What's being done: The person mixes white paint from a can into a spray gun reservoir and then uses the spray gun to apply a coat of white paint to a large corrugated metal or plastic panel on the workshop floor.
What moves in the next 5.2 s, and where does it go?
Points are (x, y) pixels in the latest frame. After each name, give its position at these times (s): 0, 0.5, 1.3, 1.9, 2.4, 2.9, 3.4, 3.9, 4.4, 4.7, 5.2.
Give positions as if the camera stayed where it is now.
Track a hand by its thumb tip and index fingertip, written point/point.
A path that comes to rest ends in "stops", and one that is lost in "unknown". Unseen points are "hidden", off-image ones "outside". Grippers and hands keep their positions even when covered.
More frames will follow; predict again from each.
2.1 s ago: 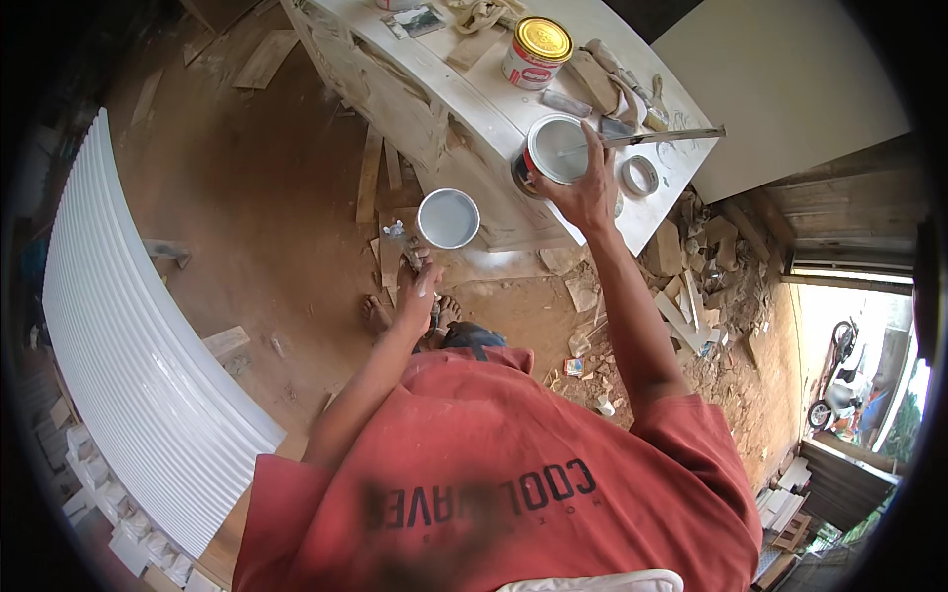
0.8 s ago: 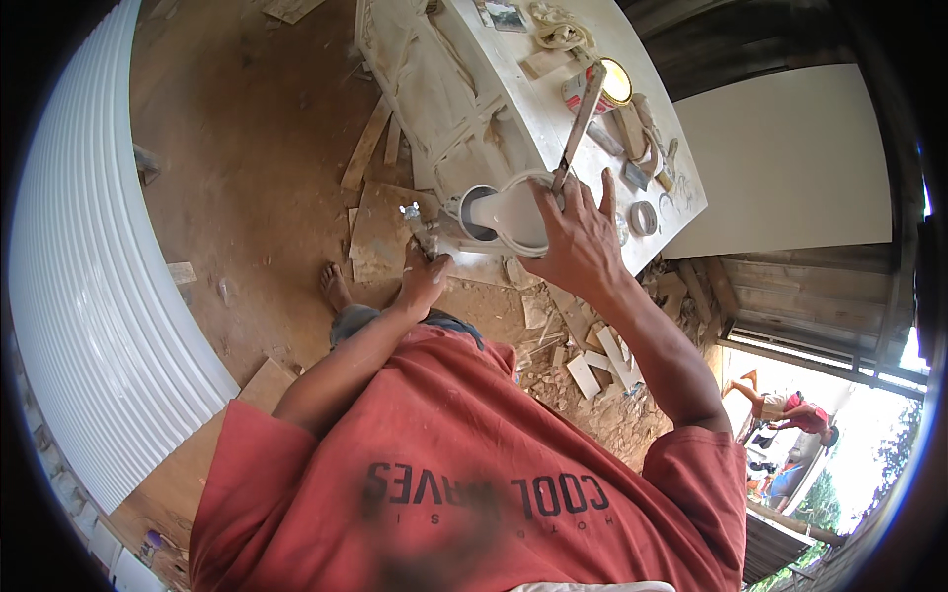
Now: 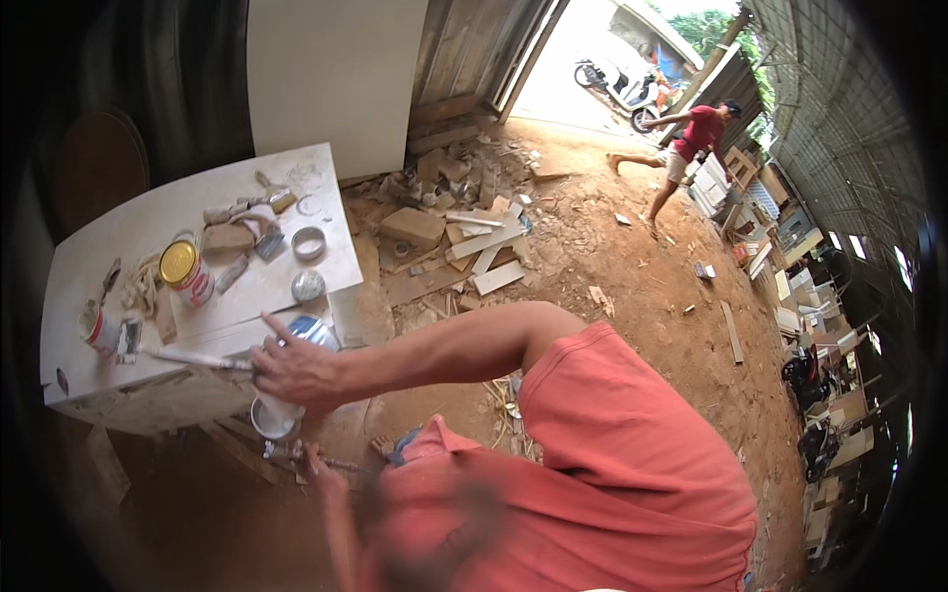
open red can of white paint: (307, 339) (295, 344) (257, 291) stops
flat metal stirring stick: (210, 360) (297, 270) (281, 210) (279, 245) (279, 245) (279, 245) (279, 245) (279, 245) (279, 245) (279, 245) hidden
metal spray gun with cup: (284, 445) (295, 436) (305, 453) (317, 449) (373, 431) (543, 467) (656, 545) outside outside outside hidden
round paint-stained metal cup lid: (308, 286) (308, 286) (308, 286) (314, 278) (435, 398) (629, 469) (699, 564) outside outside hidden hidden
long air hose: (344, 465) (351, 460) (359, 464) (380, 458) (539, 452) (624, 577) (621, 585) outside outside outside outside
left hand: (313, 442)/(303, 437) (315, 435)/(307, 431) (328, 452)/(313, 449) (338, 450)/(320, 440) (408, 433)/(400, 417) (532, 490)/(548, 484) (645, 557)/(641, 555) outside outside outside outside
right hand: (309, 407)/(265, 376) (305, 368)/(290, 299) (263, 322)/(257, 250) (309, 313)/(298, 284) (420, 431)/(417, 401) (600, 484)/(609, 468) (694, 562)/(710, 563) outside outside outside unknown

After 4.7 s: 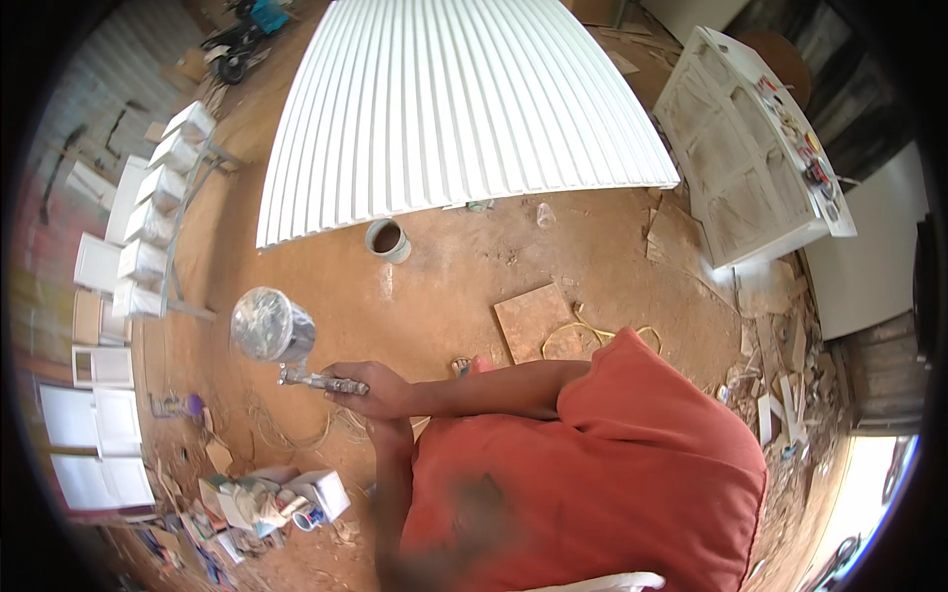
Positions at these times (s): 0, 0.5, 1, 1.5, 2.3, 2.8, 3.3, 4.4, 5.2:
metal spray gun with cup: (308, 376) (292, 277) (290, 233) (348, 244) (585, 222) (656, 226) (533, 245) (546, 217) (523, 181)
round paint-stained metal cup lid: (262, 323) (287, 220) (322, 176) (401, 197) (641, 176) (715, 196) (590, 193) (597, 167) (577, 130)
long air hose: (296, 437) (254, 388) (296, 325) (312, 335) (454, 337) (536, 328) (462, 340) (478, 323) (451, 301)
left hand: (375, 393)/(379, 376) (340, 316)/(353, 307) (309, 291)/(323, 285) (344, 307)/(352, 312) (303, 319)/(302, 324) (304, 331)/(304, 333) (315, 317)/(316, 323) (309, 330)/(311, 332) (302, 353)/(299, 355)
right hand: (335, 397)/(327, 380) (300, 303)/(302, 286) (278, 254)/(289, 247) (327, 258)/(339, 262) (564, 227)/(572, 236) (635, 226)/(642, 238) (522, 255)/(524, 265) (528, 227)/(535, 234) (500, 195)/(507, 200)

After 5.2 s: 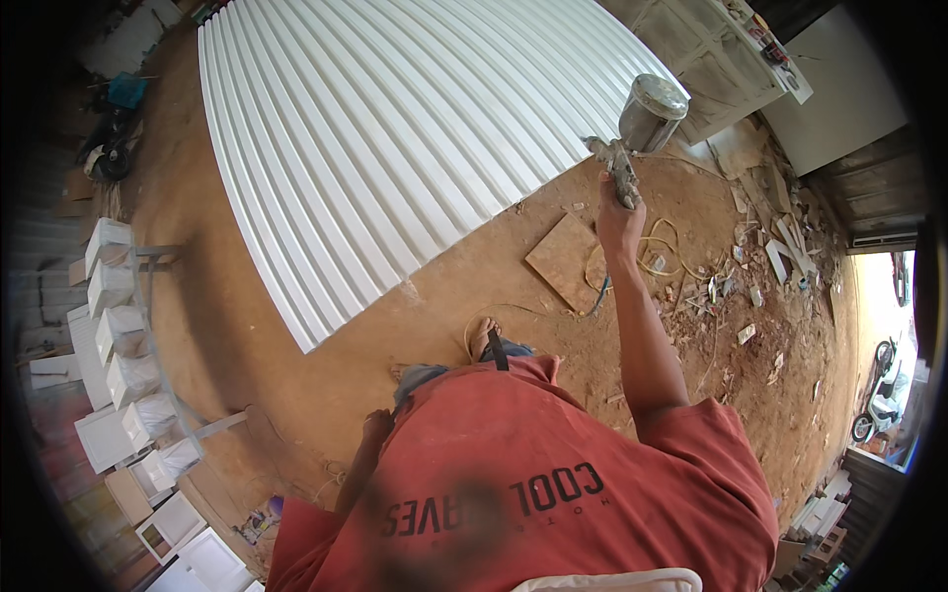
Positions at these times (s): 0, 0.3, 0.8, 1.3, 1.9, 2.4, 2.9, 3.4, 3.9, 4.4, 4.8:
metal spray gun with cup: (618, 158) (552, 185) (528, 194) (519, 223) (601, 240) (545, 294) (585, 279) (573, 279) (526, 208) (431, 168) (396, 172)
round paint-stained metal cup lid: (661, 96) (577, 103) (548, 106) (539, 136) (653, 171) (582, 216) (632, 207) (618, 213) (564, 128) (451, 71) (418, 75)
long air hose: (595, 306) (565, 332) (549, 338) (527, 338) (566, 377) (556, 399) (565, 395) (560, 388) (520, 350) (433, 343) (398, 342)
left hand: (391, 416)/(386, 419) (383, 417)/(380, 418) (388, 411)/(387, 415) (384, 411)/(381, 410) (386, 412)/(384, 414) (383, 408)/(381, 409) (389, 412)/(386, 414) (387, 370)/(391, 376) (363, 403)/(366, 404) (310, 382)/(313, 382) (302, 374)/(306, 377)
right hand: (601, 180)/(601, 181) (545, 204)/(549, 210) (518, 217)/(524, 216) (511, 249)/(519, 250) (591, 258)/(592, 264) (542, 317)/(549, 319) (574, 303)/(577, 302) (565, 302)/(569, 300) (512, 231)/(521, 230) (417, 193)/(432, 198) (379, 195)/(399, 203)

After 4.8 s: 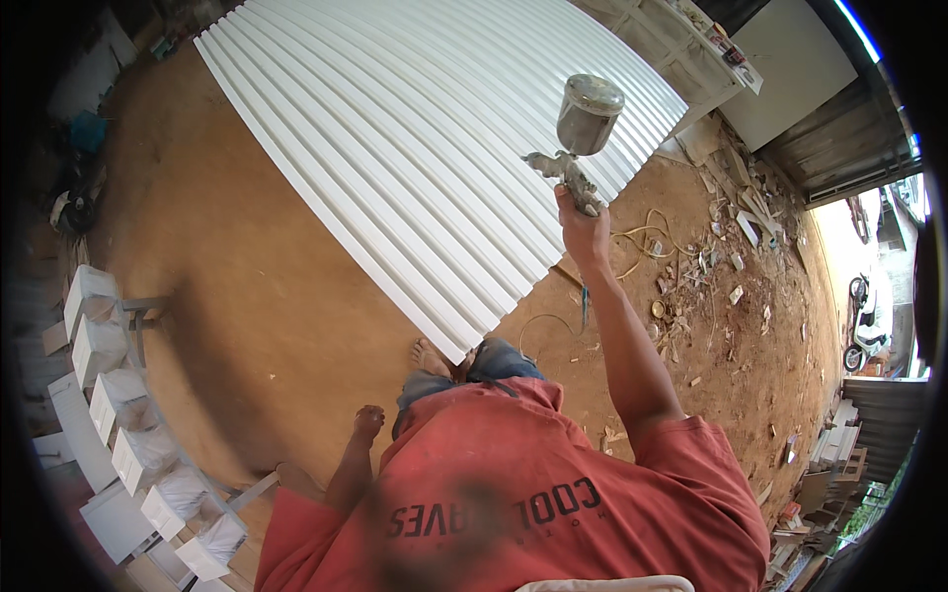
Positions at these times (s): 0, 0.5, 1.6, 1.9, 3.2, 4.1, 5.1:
metal spray gun with cup: (567, 170) (612, 214) (535, 305) (535, 304) (408, 156) (302, 57) (396, 302)
round paint-stained metal cup lid: (595, 93) (656, 157) (618, 272) (627, 294) (477, 112) (344, 4) (461, 319)
long air hose: (582, 318) (587, 343) (396, 401) (385, 367) (272, 232) (239, 155) (270, 290)
left hand: (380, 406)/(382, 410) (368, 401)/(368, 402) (270, 288)/(272, 296) (251, 278)/(251, 286) (262, 183)/(262, 188) (246, 194)/(245, 199) (259, 186)/(258, 183)
right hand: (559, 189)/(560, 198) (600, 228)/(603, 227) (506, 306)/(514, 312) (508, 295)/(518, 304) (384, 153)/(396, 173) (287, 66)/(286, 81) (380, 277)/(385, 299)

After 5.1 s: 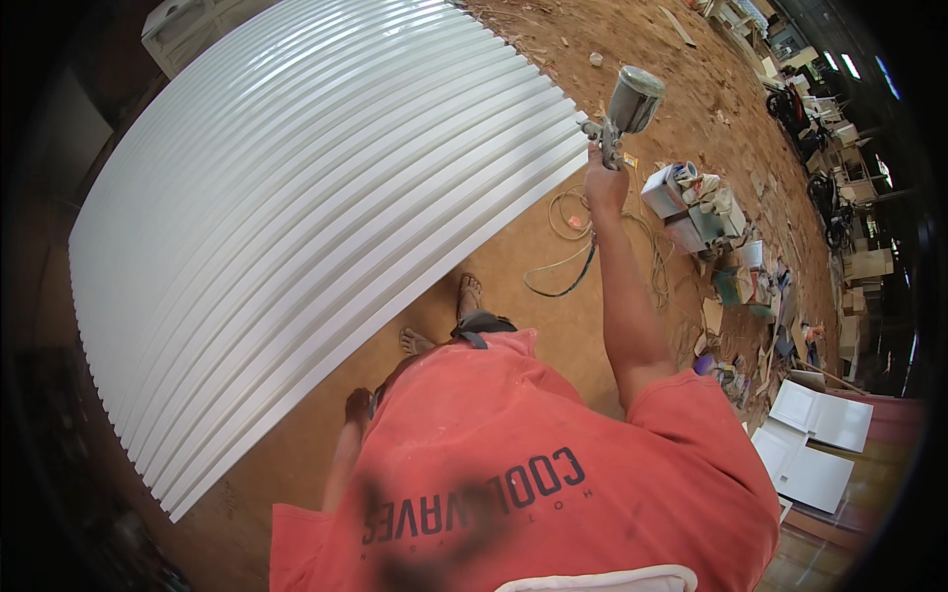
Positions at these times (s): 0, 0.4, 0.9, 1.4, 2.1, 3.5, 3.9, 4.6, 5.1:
metal spray gun with cup: (609, 136) (504, 188) (399, 263) (552, 152) (596, 188) (654, 199) (547, 266) (645, 214) (637, 238)
round paint-stained metal cup lid: (641, 81) (518, 107) (357, 179) (561, 85) (625, 125) (687, 149) (547, 183) (676, 162) (670, 188)
long air hose: (567, 289) (544, 328) (589, 291) (573, 305) (581, 324) (627, 330) (640, 312) (626, 352) (610, 356)
left hand: (375, 396)/(370, 400) (380, 393)/(376, 399) (380, 412)/(374, 401) (383, 398)/(380, 394) (384, 374)/(382, 375) (416, 418)/(411, 419) (435, 420)/(428, 426) (441, 445)/(435, 453) (437, 464)/(432, 471)
right hand: (590, 146)/(592, 158) (496, 210)/(498, 211) (411, 282)/(418, 278) (543, 165)/(546, 173) (584, 201)/(584, 208) (646, 210)/(641, 214) (554, 289)/(552, 285) (638, 227)/(631, 228) (627, 250)/(620, 256)

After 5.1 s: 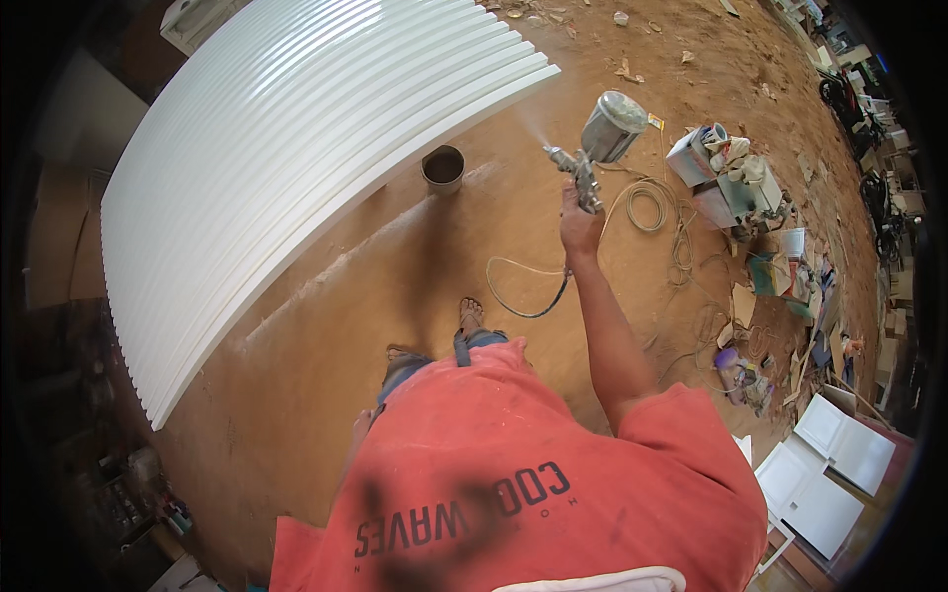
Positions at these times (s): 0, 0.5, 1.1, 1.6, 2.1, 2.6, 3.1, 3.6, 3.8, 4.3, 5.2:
metal spray gun with cup: (582, 170) (351, 326) (327, 378) (261, 386) (330, 260) (208, 354) (204, 299) (180, 325) (161, 355) (166, 258) (129, 269)
round paint-stained metal cup lid: (624, 110) (330, 251) (313, 325) (222, 327) (324, 172) (175, 291) (171, 242) (150, 269) (134, 301) (135, 206) (102, 219)
long air hose: (541, 312) (494, 343) (410, 402) (371, 428) (365, 403) (253, 391) (253, 426) (219, 415) (189, 407) (222, 393) (235, 364)
left hand: (374, 406)/(373, 414) (387, 365)/(401, 359) (377, 423)/(388, 412) (325, 421)/(326, 408) (306, 388)/(321, 387) (281, 433)/(288, 433) (268, 422)/(271, 421) (253, 419)/(258, 418) (256, 418)/(261, 416) (246, 397)/(257, 386) (275, 384)/(276, 384)
right hand: (566, 183)/(563, 193) (359, 350)/(365, 343) (334, 404)/(343, 399) (268, 407)/(277, 398) (319, 285)/(333, 268) (210, 373)/(217, 369) (207, 313)/(222, 329) (181, 342)/(191, 337) (164, 367)/(174, 374) (166, 266)/(182, 285) (129, 289)/(143, 278)

